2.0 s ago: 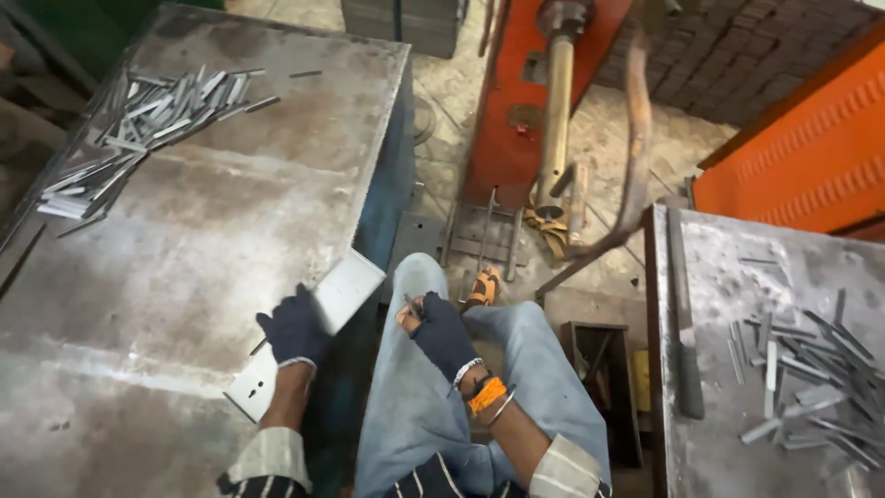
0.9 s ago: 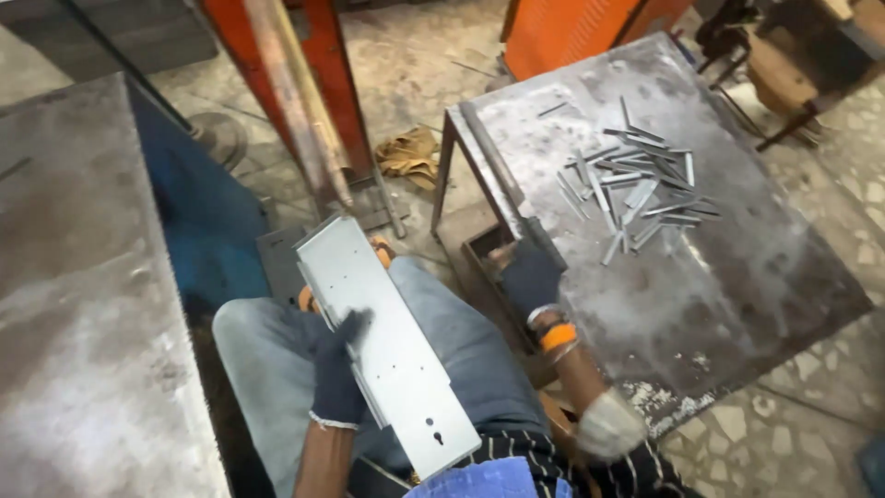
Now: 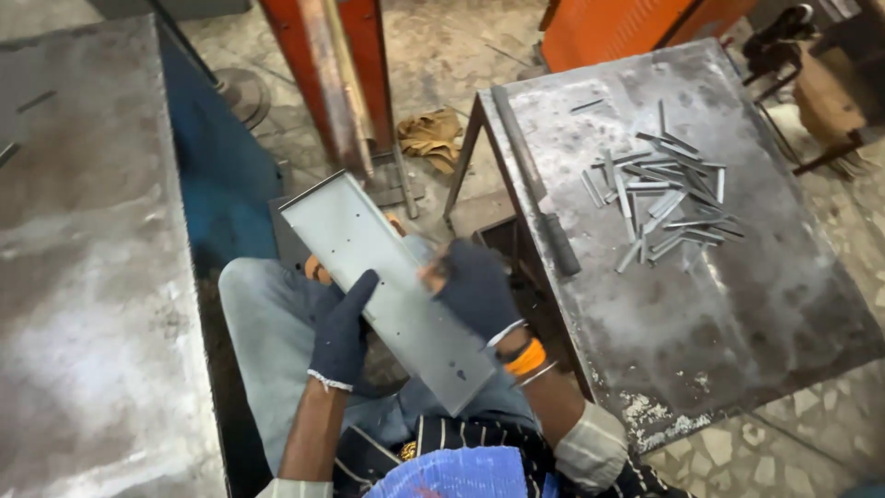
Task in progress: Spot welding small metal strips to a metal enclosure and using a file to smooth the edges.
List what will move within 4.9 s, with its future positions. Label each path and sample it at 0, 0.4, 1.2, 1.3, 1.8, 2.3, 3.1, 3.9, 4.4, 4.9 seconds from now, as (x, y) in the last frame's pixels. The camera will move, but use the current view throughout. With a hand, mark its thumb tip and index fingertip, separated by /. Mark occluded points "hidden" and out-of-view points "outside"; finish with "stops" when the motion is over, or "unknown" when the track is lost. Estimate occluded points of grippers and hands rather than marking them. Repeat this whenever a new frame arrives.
grey sheet-metal enclosure panel: (390, 288) (336, 309) (263, 324) (251, 323) (230, 295) (233, 270) (182, 199) (194, 252) (168, 297) (42, 352)
small flat metal gauge plate: (419, 255) (364, 279) (384, 285) (383, 281) (386, 239) (384, 224) (374, 207) (386, 248) (382, 265) (318, 262)
small narrow metal strip: hidden (350, 285) (369, 259) (369, 254) (369, 208) (372, 203) (358, 171) (370, 211) (363, 228) (298, 235)
left hand: (365, 280)/(370, 267) (350, 293)/(356, 282) (333, 300)/(332, 283) (337, 304)/(329, 282) (326, 256)/(321, 228) (328, 245)/(325, 213) (298, 166)/(300, 143) (308, 208)/(312, 185) (299, 230)/(300, 203) (243, 275)/(237, 248)
right hand: (429, 269)/(443, 261) (365, 285)/(373, 271) (377, 285)/(386, 283) (373, 280)/(380, 261) (370, 240)/(390, 239) (367, 234)/(389, 236) (367, 223)/(371, 198) (381, 265)/(395, 259) (376, 281)/(390, 276) (292, 269)/(333, 273)

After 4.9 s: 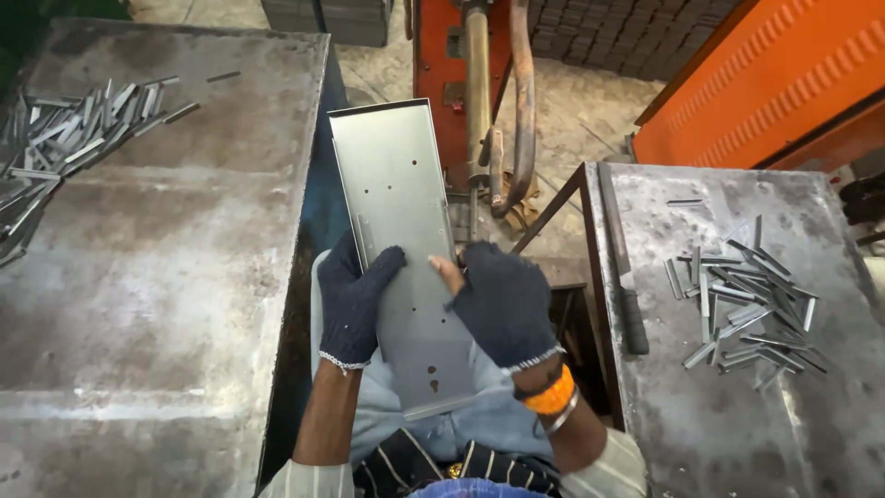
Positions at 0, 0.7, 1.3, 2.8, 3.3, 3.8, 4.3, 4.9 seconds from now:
grey sheet-metal enclosure panel: (405, 256) (296, 303) (213, 413) outside hidden hidden hidden hidden
grey sheet-metal enclosure panel: hidden hidden outside (238, 294) (252, 329) (292, 283) (461, 322) (569, 341)
small flat metal gauge plate: (459, 260) (431, 281) (345, 333) (372, 342) (370, 341) (398, 307) (532, 293) hidden
left hand: (395, 253)/(390, 230) (309, 262)/(348, 272) (200, 401)/(194, 396) (302, 301)/(243, 260) (292, 310)/(221, 305) (274, 273)/(273, 259) (433, 282)/(438, 278) (520, 308)/(521, 304)
right hand: (437, 260)/(467, 274) (435, 301)/(441, 306) (353, 343)/(352, 332) (378, 352)/(378, 341) (378, 351)/(376, 342) (406, 319)/(402, 308) (522, 297)/(529, 300) (683, 266)/(691, 271)

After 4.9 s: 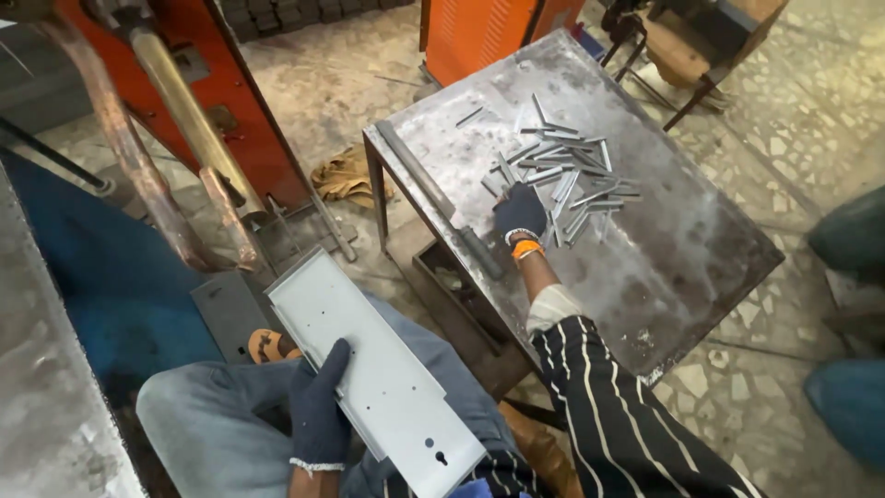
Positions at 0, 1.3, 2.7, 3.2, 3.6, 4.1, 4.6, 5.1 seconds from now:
grey sheet-metal enclosure panel: (373, 373) (332, 366) (269, 398) (204, 419) (148, 454) (133, 468) (104, 476) (127, 417)
small flat metal gauge plate: hidden (359, 314) (332, 332) (316, 332) (304, 357) (302, 364) (297, 333) (287, 303)
small narrow metal strip: hidden hidden hidden (295, 331) (283, 340) (280, 344) (277, 323) (266, 286)
left hand: (341, 348)/(348, 338) (319, 367)/(323, 355) (284, 380)/(277, 369) (282, 386)/(260, 364) (275, 394)/(253, 371) (270, 398)/(243, 375) (244, 386)/(217, 360) (232, 333)/(229, 308)
right hand: (500, 198)/(510, 197) (355, 357)/(362, 344) (324, 348)/(327, 320) (314, 360)/(300, 327) (298, 364)/(282, 324) (296, 367)/(278, 328) (292, 361)/(279, 320) (272, 319)/(298, 310)

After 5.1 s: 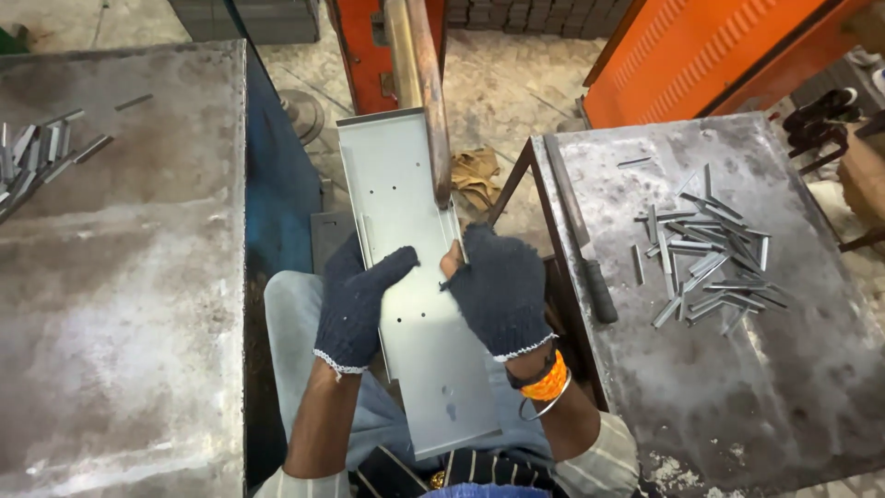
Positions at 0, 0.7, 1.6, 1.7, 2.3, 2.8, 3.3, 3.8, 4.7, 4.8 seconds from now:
grey sheet-metal enclosure panel: (418, 279) (406, 260) (402, 233) (396, 248) (375, 273) (181, 428) outside outside stops
grey sheet-metal enclosure panel: hidden hidden (101, 344) (101, 344) (101, 344) (101, 344) (101, 344) (101, 344) (186, 369) (198, 366)
small flat metal gauge plate: (460, 249) (465, 259) hidden hidden hidden hidden outside (222, 425) (267, 373) (266, 376)
left hand: (408, 257)/(406, 235) (403, 229)/(401, 205) (401, 208)/(402, 189) (398, 214)/(402, 187) (380, 248)/(381, 223) (203, 395)/(196, 383) outside (211, 394)/(167, 385) (233, 327)/(149, 336) (247, 342)/(156, 344)
right hand: (443, 258)/(467, 259) (458, 263)/(478, 262) (452, 268)/(464, 258) (444, 277)/(456, 263) (443, 292)/(454, 283) (252, 381)/(272, 372) outside (226, 425)/(229, 421) (271, 373)/(273, 370) (267, 372)/(269, 370)

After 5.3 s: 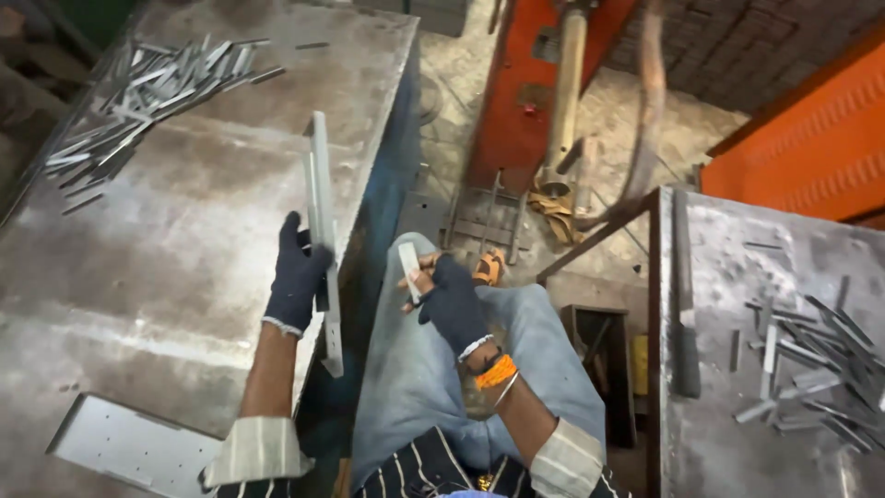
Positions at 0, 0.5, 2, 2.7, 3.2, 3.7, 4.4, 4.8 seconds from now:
grey sheet-metal enclosure panel: (324, 242) (468, 328) (632, 327) (605, 345) (632, 367) (707, 369) (596, 297) (588, 292)
small flat metal gauge plate: (411, 270) (506, 302) (636, 339) (621, 332) (644, 357) (636, 337) (622, 304) (615, 294)
small narrow metal strip: hidden hidden (636, 315) (610, 320) (645, 327) (722, 346) (621, 270) (612, 264)
left hand: (330, 249)/(297, 217) (457, 288)/(461, 280) (610, 318)/(612, 309) (585, 322)/(584, 316) (605, 346)/(601, 326) (664, 354)/(656, 333) (566, 286)/(559, 266) (561, 278)/(550, 250)
right hand: (416, 270)/(413, 268) (508, 307)/(507, 305) (636, 344)/(645, 336) (611, 345)/(619, 328) (644, 347)/(650, 353) (714, 375)/(716, 389) (615, 298)/(624, 303) (607, 288)/(619, 301)

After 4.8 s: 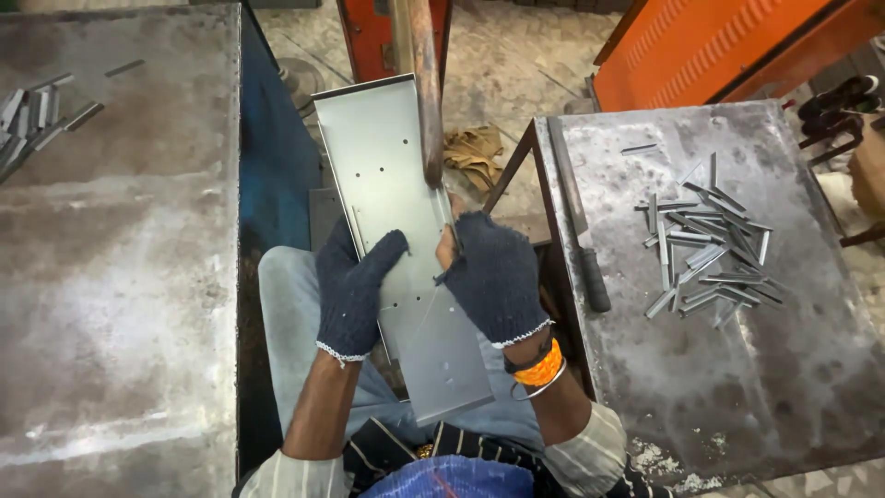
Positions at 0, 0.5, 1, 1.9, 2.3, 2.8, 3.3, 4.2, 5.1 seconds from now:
grey sheet-metal enclosure panel: (405, 249) (405, 253) (403, 257) (405, 258) (412, 261) (394, 194) (397, 191) (378, 242) outside
small flat metal gauge plate: (455, 238) (453, 237) (451, 238) (451, 237) hidden hidden hidden hidden (162, 493)
small narrow metal strip: (442, 210) (443, 212) (442, 213) (442, 214) (446, 216) (438, 179) (443, 185) (421, 222) hidden
left hand: (399, 239)/(387, 214) (397, 239)/(389, 215) (396, 240)/(388, 216) (396, 237)/(390, 215) (404, 238)/(399, 208) (383, 166)/(385, 143) (386, 165)/(389, 143) (362, 223)/(365, 196) outside
right hand: (445, 235)/(461, 243) (444, 239)/(460, 244) (442, 244)/(456, 244) (434, 246)/(452, 246) (439, 240)/(458, 241) (446, 220)/(457, 212) (449, 223)/(453, 199) (423, 275)/(443, 277) outside/(200, 480)

